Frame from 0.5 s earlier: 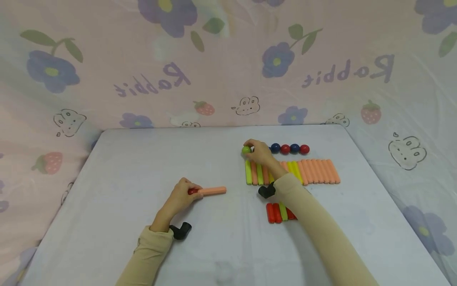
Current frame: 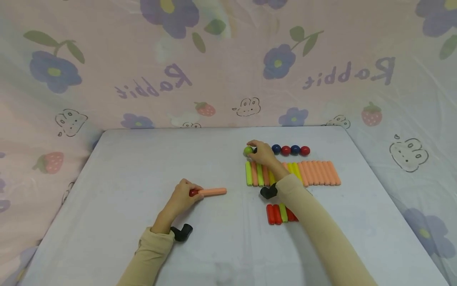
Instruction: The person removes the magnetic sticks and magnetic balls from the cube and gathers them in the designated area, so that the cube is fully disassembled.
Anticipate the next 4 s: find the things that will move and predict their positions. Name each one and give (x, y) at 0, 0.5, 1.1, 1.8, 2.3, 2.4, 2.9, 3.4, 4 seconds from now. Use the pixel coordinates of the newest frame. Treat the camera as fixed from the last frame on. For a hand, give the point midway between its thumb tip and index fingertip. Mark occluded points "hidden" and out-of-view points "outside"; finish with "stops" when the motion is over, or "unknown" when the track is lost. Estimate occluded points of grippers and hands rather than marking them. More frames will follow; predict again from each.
orange magnetic stick: (214, 191) (218, 196) (215, 197) (218, 192) (233, 180) (235, 178) (243, 173) stops
red magnetic ball: (193, 192) (197, 196) (198, 196) (198, 195) (199, 195) (199, 195) (199, 195) (199, 196) (211, 183)
left hand: (204, 196) (206, 198) (205, 199) (204, 199) (205, 199) (205, 199) (204, 199) (204, 199) (218, 184)
right hand: (250, 149) (228, 177) (206, 199) (211, 193) (230, 171) (233, 169) (242, 163) (244, 164) (243, 169)

